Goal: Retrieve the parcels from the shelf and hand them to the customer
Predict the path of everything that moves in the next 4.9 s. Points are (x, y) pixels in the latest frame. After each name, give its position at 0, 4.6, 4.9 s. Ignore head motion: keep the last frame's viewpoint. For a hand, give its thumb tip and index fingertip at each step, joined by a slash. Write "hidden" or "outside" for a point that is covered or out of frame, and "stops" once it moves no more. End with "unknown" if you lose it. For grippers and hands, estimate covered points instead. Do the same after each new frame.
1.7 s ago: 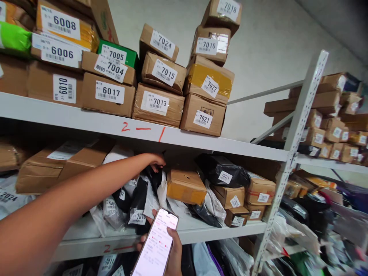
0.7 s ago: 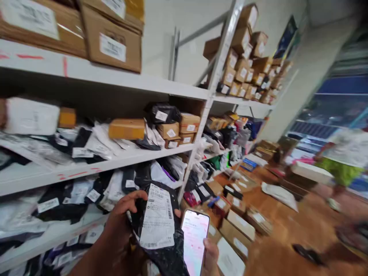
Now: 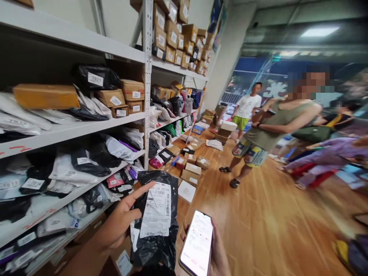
black plastic parcel: (155, 221) hidden (179, 212)
smartphone: (197, 244) (168, 209) (212, 224)
right hand: (205, 217)/(192, 222) (176, 200)/(161, 190) (218, 213)/(199, 209)

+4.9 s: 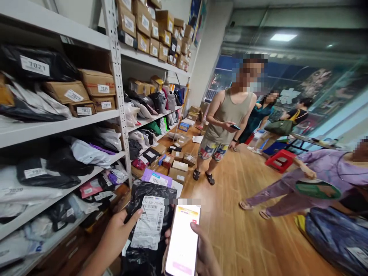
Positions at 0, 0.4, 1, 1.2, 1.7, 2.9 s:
black plastic parcel: (148, 228) (149, 253) outside outside outside outside
purple padded mailer: (156, 179) (151, 195) (130, 273) outside outside outside
smartphone: (183, 239) (211, 220) hidden hidden outside outside
left hand: (142, 210)/(143, 210) (138, 229)/(142, 227) outside outside outside outside
right hand: (190, 225)/(172, 221) (220, 188)/(195, 193) outside outside unknown

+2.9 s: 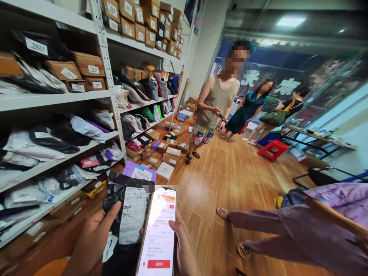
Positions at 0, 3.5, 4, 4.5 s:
black plastic parcel: (129, 221) hidden hidden (201, 170)
purple padded mailer: (140, 173) hidden hidden (205, 150)
smartphone: (159, 233) (177, 222) (207, 216) (233, 189)
right hand: (169, 218)/(166, 204) (191, 204)/(184, 201) (221, 201)/(208, 200) (245, 191)/(221, 180)

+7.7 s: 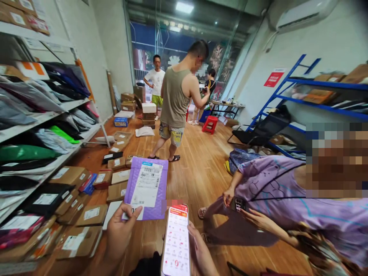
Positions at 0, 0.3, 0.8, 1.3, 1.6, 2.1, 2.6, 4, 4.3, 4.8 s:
purple padded mailer: (147, 188) (149, 189) (151, 181) (151, 180) (150, 181) (148, 182) hidden (235, 196) (252, 181) (252, 181)
smartphone: (177, 241) (184, 232) (163, 217) (162, 215) (161, 219) (158, 222) (157, 224) (213, 254) (216, 243) (201, 230)
left hand: (140, 207)/(128, 219) (142, 206)/(131, 218) (149, 208)/(139, 216) (149, 212)/(139, 216) (146, 212)/(137, 217) (148, 211)/(139, 215) unknown
right hand: (187, 223)/(179, 222) (200, 218)/(183, 215) (184, 201)/(171, 190) (183, 201)/(173, 187) (182, 206)/(171, 188) (180, 207)/(170, 188) (172, 206)/(165, 193) outside/(221, 224) (228, 262)/(225, 225) (213, 236)/(206, 211)

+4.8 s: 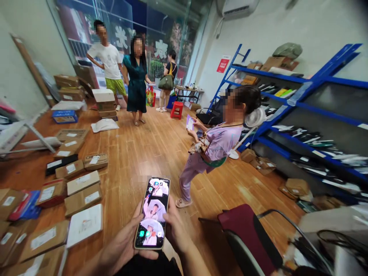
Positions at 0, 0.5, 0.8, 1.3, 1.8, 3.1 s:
smartphone: (153, 213) (150, 215) (152, 218) (151, 219) (148, 217) (140, 216)
left hand: (144, 212)/(144, 199) (139, 213)/(142, 200) (143, 216)/(145, 200) (142, 217)/(143, 203) (137, 215)/(137, 201) (131, 213)/(130, 200)
right hand: (161, 215)/(159, 193) (160, 196)/(159, 189) (161, 192)/(161, 188) (166, 196)/(161, 189) (157, 228)/(166, 197) (147, 229)/(152, 199)

